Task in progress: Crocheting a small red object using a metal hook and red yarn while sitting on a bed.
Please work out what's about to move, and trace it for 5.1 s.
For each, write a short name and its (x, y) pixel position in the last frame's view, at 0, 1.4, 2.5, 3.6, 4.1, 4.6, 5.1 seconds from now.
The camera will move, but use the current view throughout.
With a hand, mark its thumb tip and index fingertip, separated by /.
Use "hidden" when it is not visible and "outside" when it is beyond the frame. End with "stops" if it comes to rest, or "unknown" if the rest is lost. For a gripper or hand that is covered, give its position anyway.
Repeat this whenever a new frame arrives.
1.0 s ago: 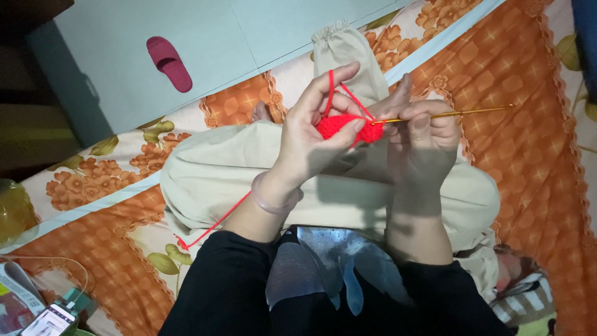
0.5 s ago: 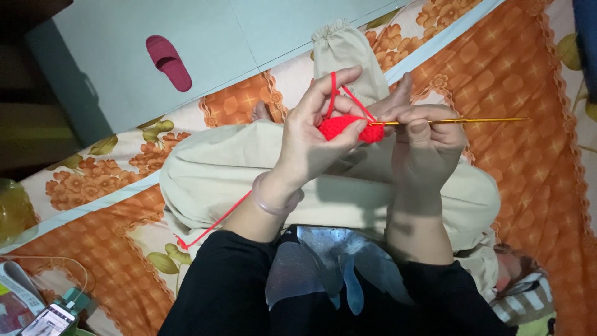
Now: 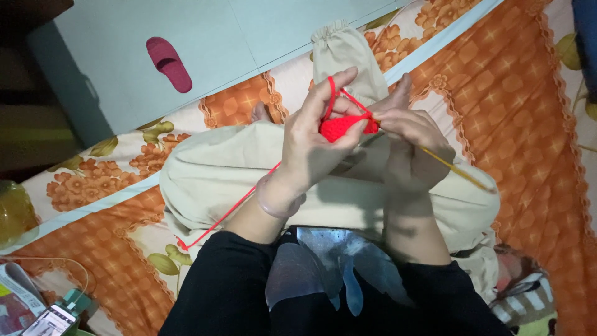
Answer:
gold metal crochet hook: (431, 154) (444, 125) (424, 149) (441, 132) (425, 107) (420, 127) (430, 102)
red crochet piece with yarn: (347, 126) (356, 128) (356, 134) (350, 130) (353, 133) (352, 130) (369, 130)
left hand: (361, 120)/(350, 72) (368, 126)/(360, 80) (377, 122)/(372, 91) (364, 128)/(360, 87) (367, 132)/(372, 102) (371, 124)/(372, 93) (339, 132)/(375, 105)
right hand: (397, 123)/(380, 125) (422, 123)/(407, 124) (387, 127)/(387, 117) (412, 127)/(397, 123) (413, 107)/(398, 116) (386, 120)/(379, 119) (427, 100)/(412, 106)

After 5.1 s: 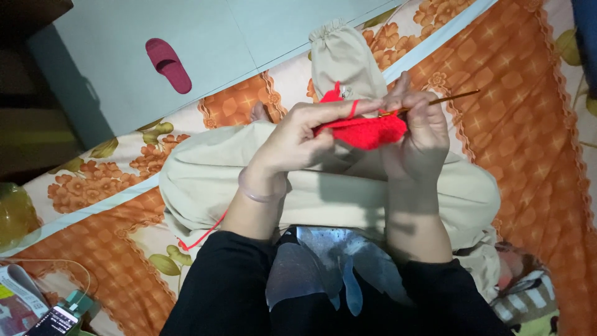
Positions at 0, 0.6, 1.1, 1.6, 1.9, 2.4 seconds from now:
gold metal crochet hook: (429, 103) (441, 106) (431, 107) (440, 107) (451, 118) (430, 155)
red crochet piece with yarn: (368, 132) (371, 136) (359, 139) (353, 139) (353, 138) (351, 133)
left hand: (338, 135)/(373, 107) (355, 155)/(370, 123) (373, 134)/(373, 90) (359, 130)/(365, 93) (359, 129)/(365, 90) (358, 121)/(363, 84)
right hand: (426, 101)/(411, 107) (429, 106)/(416, 112) (420, 105)/(406, 114) (418, 105)/(404, 114) (412, 115)/(400, 118) (381, 117)/(381, 113)

